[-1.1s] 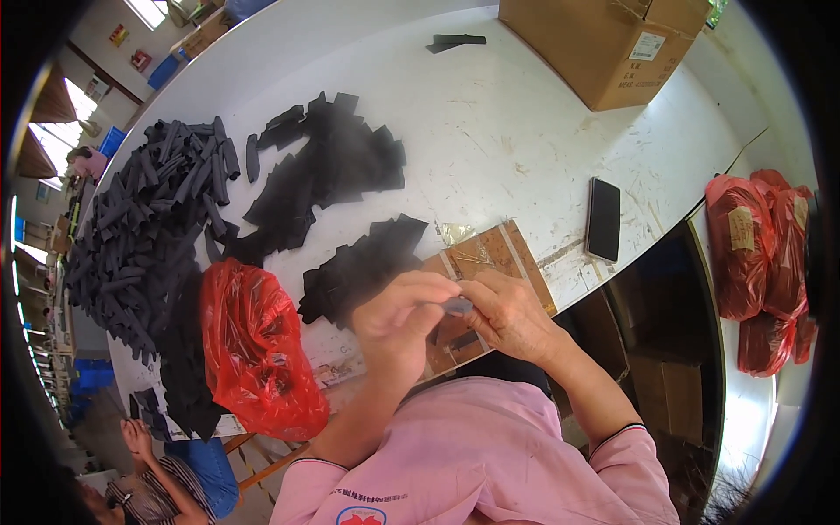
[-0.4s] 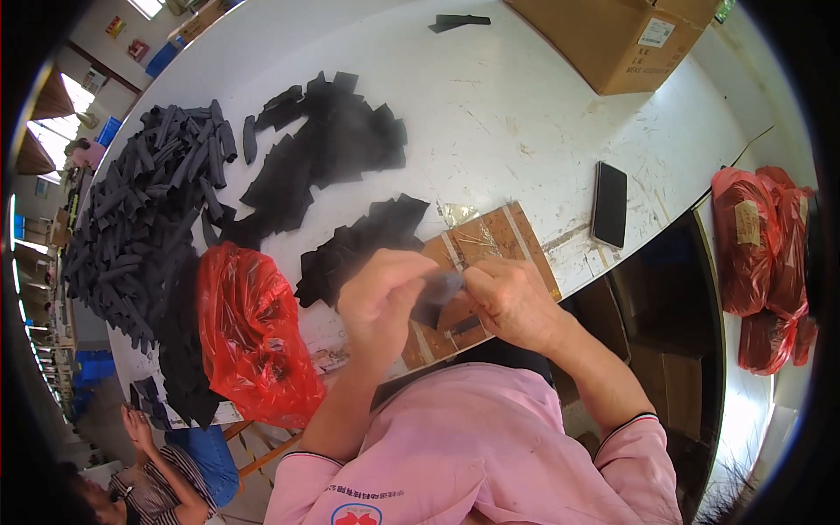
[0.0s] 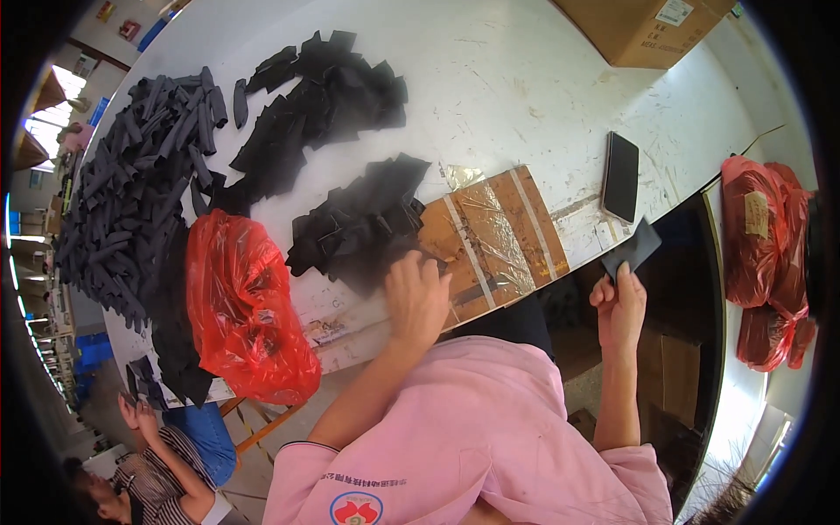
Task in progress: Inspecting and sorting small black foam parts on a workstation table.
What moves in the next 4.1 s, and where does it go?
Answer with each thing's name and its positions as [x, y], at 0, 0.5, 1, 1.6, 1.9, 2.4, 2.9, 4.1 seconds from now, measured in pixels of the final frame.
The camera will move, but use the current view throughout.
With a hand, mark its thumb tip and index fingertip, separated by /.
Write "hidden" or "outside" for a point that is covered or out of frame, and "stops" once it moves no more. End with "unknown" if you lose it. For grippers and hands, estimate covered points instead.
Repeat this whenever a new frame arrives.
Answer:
small black fabric sleeve: [378, 269] [495, 305] [502, 292] [502, 297] [503, 291] [504, 280] [505, 283] [457, 296]
left hand: [447, 281]/[431, 264] [457, 351]/[473, 347] [446, 326]/[442, 305] [459, 313]/[466, 317] [471, 324]/[472, 305] [462, 324]/[470, 302] [478, 323]/[475, 308] [449, 305]/[446, 280]
right hand: [627, 265]/[610, 280] [491, 313]/[479, 311] [508, 280]/[507, 275] [513, 290]/[508, 281] [481, 311]/[478, 306] [494, 286]/[485, 298] [496, 288]/[486, 301] [467, 290]/[464, 290]

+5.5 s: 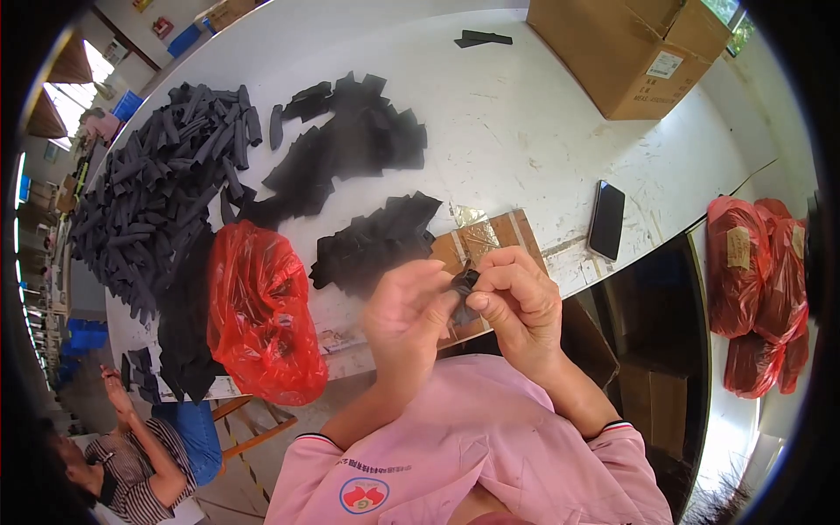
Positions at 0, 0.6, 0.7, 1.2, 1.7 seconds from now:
small black fabric sleeve: [465, 289] [455, 267] [447, 248] [455, 263] [448, 260]
left hand: [451, 294]/[436, 268] [432, 252]/[457, 234] [424, 234]/[451, 214] [455, 270]/[458, 240] [453, 271]/[457, 256]
right hand: [470, 298]/[481, 292] [467, 246]/[470, 265] [460, 235]/[468, 260] [460, 257]/[470, 277] [453, 284]/[475, 267]

